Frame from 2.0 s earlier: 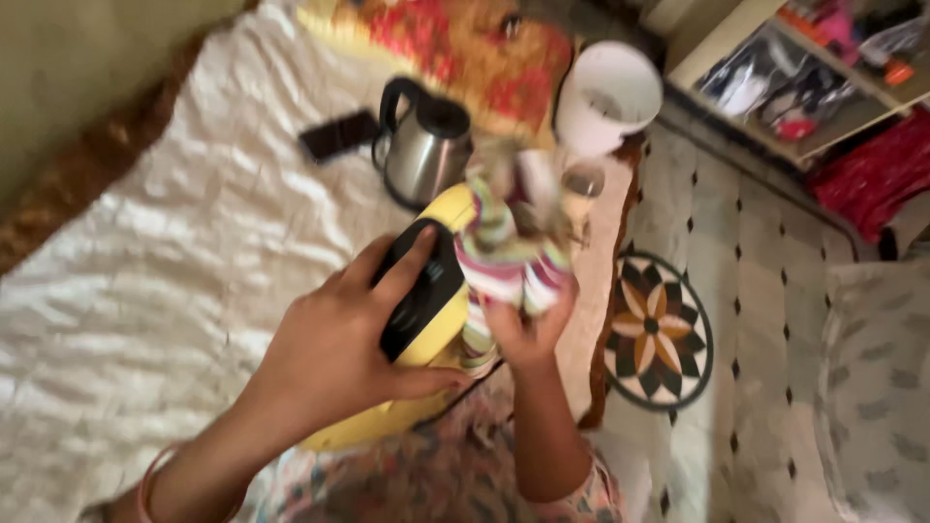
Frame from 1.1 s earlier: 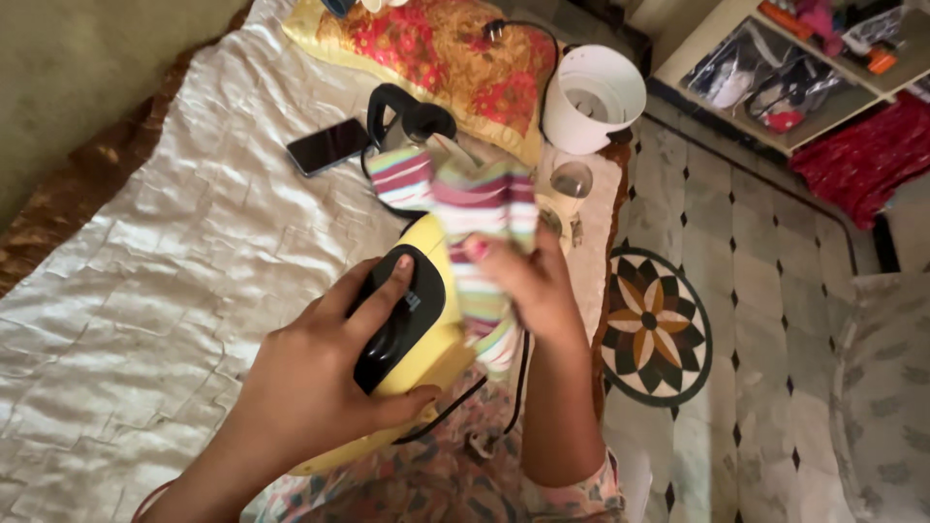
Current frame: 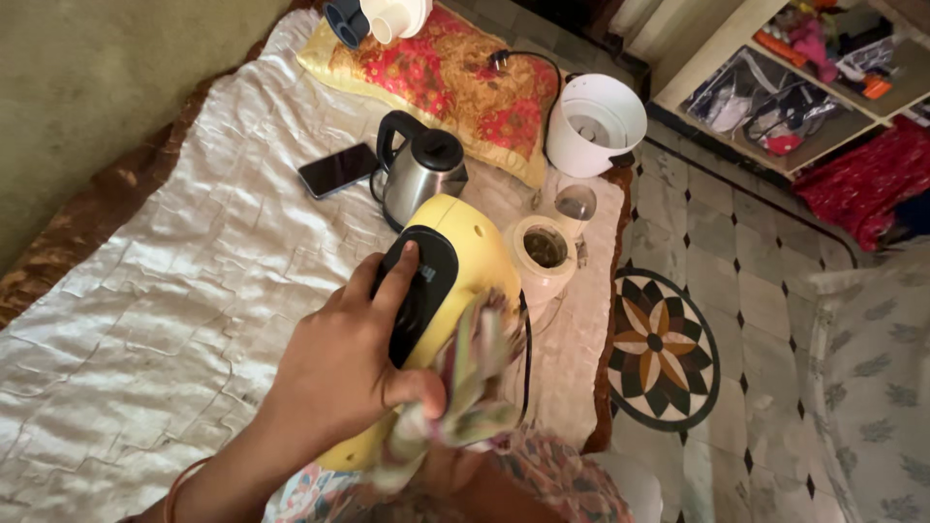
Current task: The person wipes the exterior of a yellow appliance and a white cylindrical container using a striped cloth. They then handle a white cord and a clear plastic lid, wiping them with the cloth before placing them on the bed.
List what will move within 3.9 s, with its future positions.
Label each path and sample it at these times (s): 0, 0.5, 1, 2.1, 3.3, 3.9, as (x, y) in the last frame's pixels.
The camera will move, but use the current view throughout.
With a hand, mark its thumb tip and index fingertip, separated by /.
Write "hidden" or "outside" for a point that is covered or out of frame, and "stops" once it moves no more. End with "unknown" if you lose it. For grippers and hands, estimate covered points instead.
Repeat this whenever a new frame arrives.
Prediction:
yellow fan heater with black cord: (429, 323) (441, 339) (441, 353) (382, 332) (405, 335) (394, 323)
striped cloth: (458, 385) (484, 332) (563, 272) (440, 319) (465, 315) (505, 245)
left hand: (463, 409)/(404, 247) (490, 475)/(422, 265) (489, 433)/(430, 247) (391, 360)/(292, 217) (436, 306)/(367, 201) (431, 349)/(317, 211)
right hand: (465, 359)/(492, 328) (428, 388)/(470, 326) (553, 283)/(587, 257) (424, 329)/(446, 295) (454, 311)/(488, 266) (504, 255)/(511, 234)

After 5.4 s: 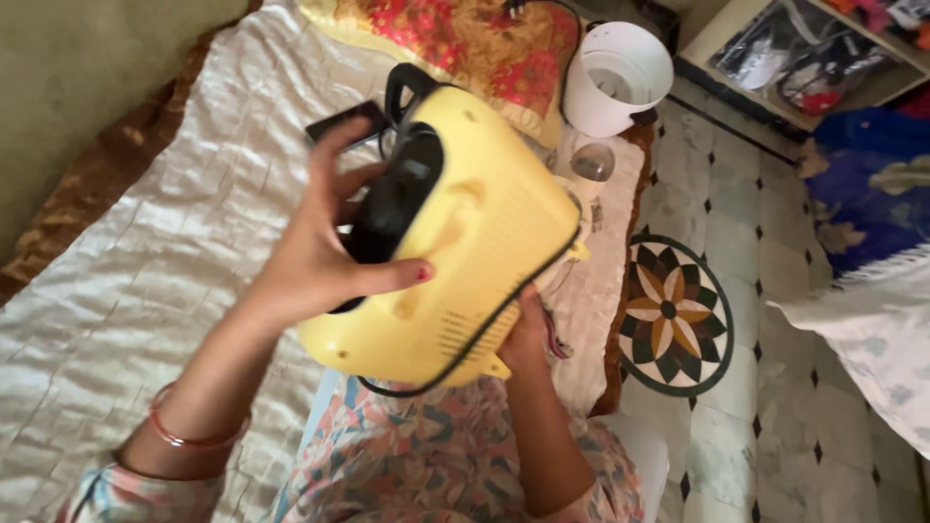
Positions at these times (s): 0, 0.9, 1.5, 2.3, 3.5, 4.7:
yellow fan heater with black cord: (443, 244) (572, 289) (537, 346) (598, 292) (591, 192) (174, 243)
striped cloth: (552, 334) hidden hidden hidden (506, 365) (503, 312)
left hand: (417, 262)/(366, 122) (427, 319)/(430, 303) (486, 244)/(498, 231) (587, 82)/(601, 64) (479, 268)/(493, 213) (140, 291)/(165, 305)
right hand: (534, 287)/(494, 259) (697, 380)/(667, 320) (612, 429)/(614, 324) (602, 347)/(658, 306) (661, 281)/(647, 246) (488, 336)/(519, 298)

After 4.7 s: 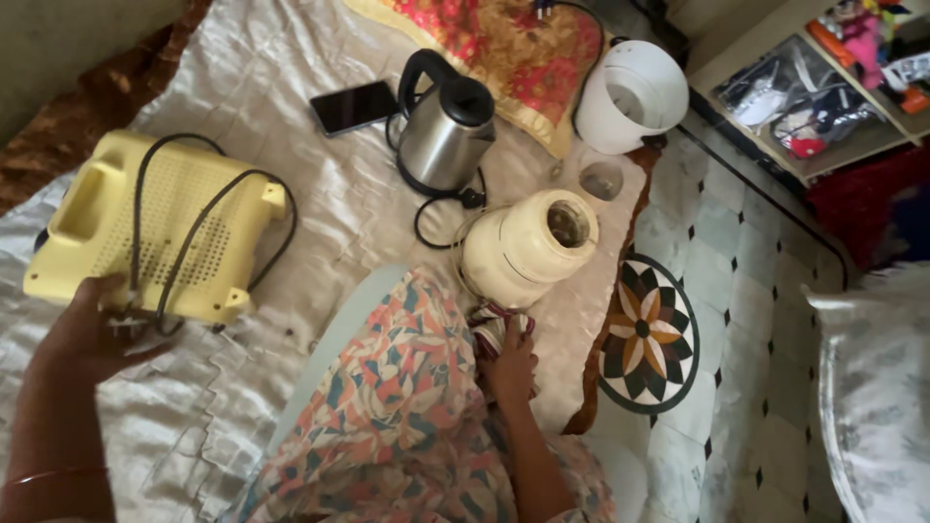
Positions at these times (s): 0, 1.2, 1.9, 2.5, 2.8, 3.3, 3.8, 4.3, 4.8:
striped cloth: (498, 331) (607, 332) (618, 350) (523, 305) (464, 275) (461, 294) (478, 335) (502, 294) (479, 244)
clear plastic lid: (600, 179) hidden (639, 209) hidden hidden hidden hidden hidden (441, 289)
left hand: (119, 278)/(144, 294) (641, 187)/(648, 165) (649, 193)/(651, 175) (454, 238)/(489, 255) (439, 233)/(479, 250) (449, 239)/(479, 259) (466, 249)/(486, 267) (466, 279)/(474, 264) (454, 295)/(460, 286)
right hand: (481, 354)/(515, 318) (620, 348)/(613, 340) (649, 359)/(636, 353) (576, 289)/(603, 261) (451, 322)/(467, 254) (458, 328)/(474, 263) (478, 347)/(475, 301) (496, 321)/(535, 284) (473, 255)/(475, 233)

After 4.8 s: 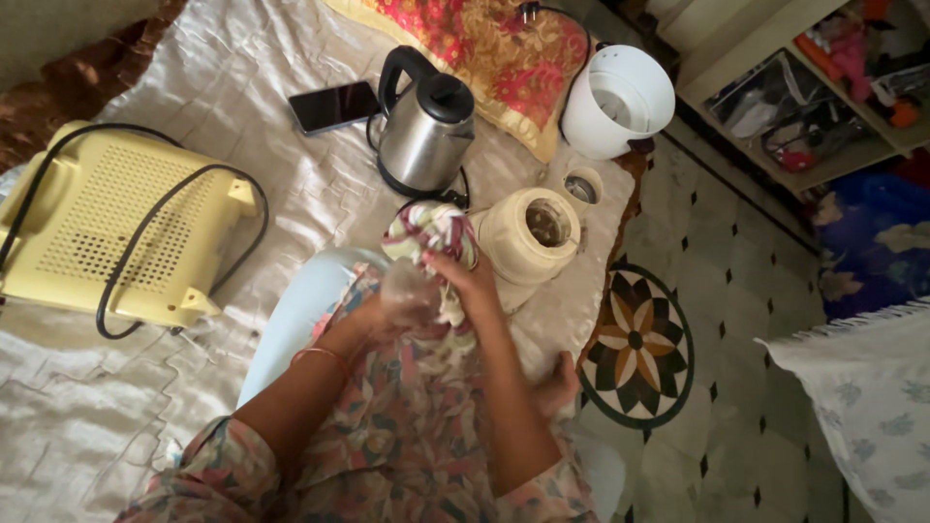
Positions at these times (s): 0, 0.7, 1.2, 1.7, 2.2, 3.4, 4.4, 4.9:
striped cloth: (436, 247) (408, 265) (431, 274) (426, 231) (477, 283) (455, 306) (473, 359) (498, 326)
clear plastic lid: (411, 293) hidden hidden (424, 296) (432, 300) hidden hidden (452, 297)
left hand: (422, 299)/(430, 290) (415, 295)/(429, 283) (413, 293)/(424, 286) (425, 298)/(433, 294) (439, 292)/(457, 289) (436, 270)/(451, 273) (454, 285)/(458, 283) (441, 266)/(461, 259)
right hand: (431, 258)/(436, 235) (396, 276)/(418, 224) (405, 287)/(438, 258) (423, 251)/(427, 223) (478, 286)/(484, 275) (441, 360)/(455, 310) (480, 368)/(463, 330) (507, 332)/(518, 306)

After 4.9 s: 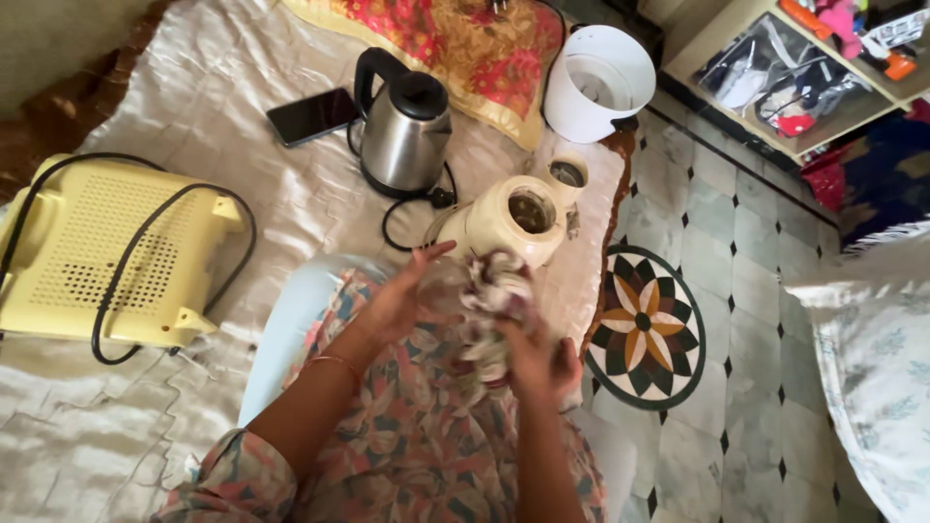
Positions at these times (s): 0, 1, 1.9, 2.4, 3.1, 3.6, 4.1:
striped cloth: (494, 312) (417, 277) (416, 258) (448, 241) (548, 295) (467, 299) (495, 303)
clear plastic lid: (443, 288) hidden hidden hidden (492, 300) hidden hidden
left hand: (427, 257)/(450, 249) (419, 273)/(426, 273) (419, 288)/(429, 285) (435, 279)/(443, 277) (471, 297)/(480, 275) (441, 294)/(460, 296) (451, 265)/(476, 276)
right hand: (503, 317)/(513, 290) (405, 302)/(436, 259) (405, 293)/(443, 257) (448, 248)/(449, 232) (535, 301)/(526, 288) (455, 294)/(494, 255) (494, 306)/(515, 276)

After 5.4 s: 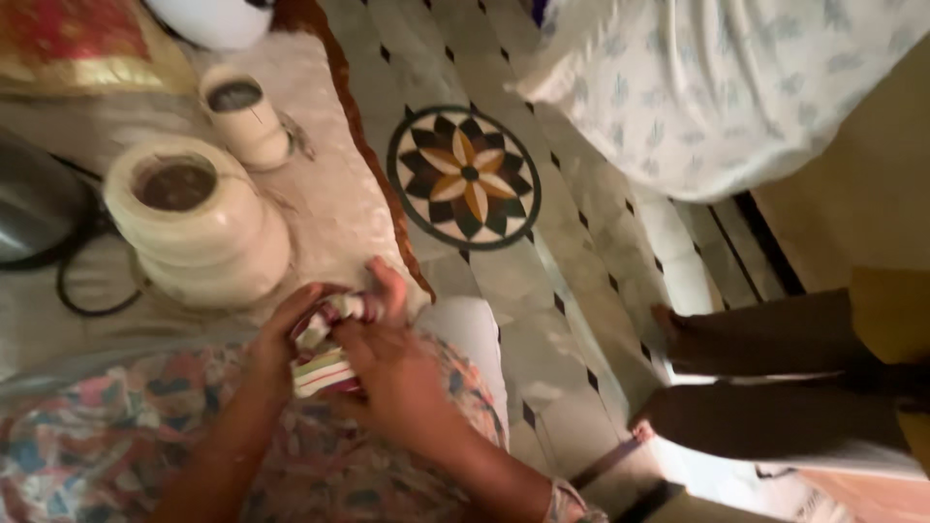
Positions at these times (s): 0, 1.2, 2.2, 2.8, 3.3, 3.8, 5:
striped cloth: (331, 346) (272, 418) (293, 323) (340, 329) (347, 331) (233, 414) (198, 329)
left hand: (311, 287)/(341, 291) (241, 364)/(270, 362) (226, 237)/(244, 231) (49, 267)/outside outside (231, 431)/(160, 351) (202, 284)/(248, 272)
right hand: (330, 400)/(334, 325) (295, 451)/(268, 387) (270, 329)/(296, 309) (322, 329)/(335, 304) (326, 319)/(337, 294) (256, 433)/(206, 386) (188, 380)/(177, 285)

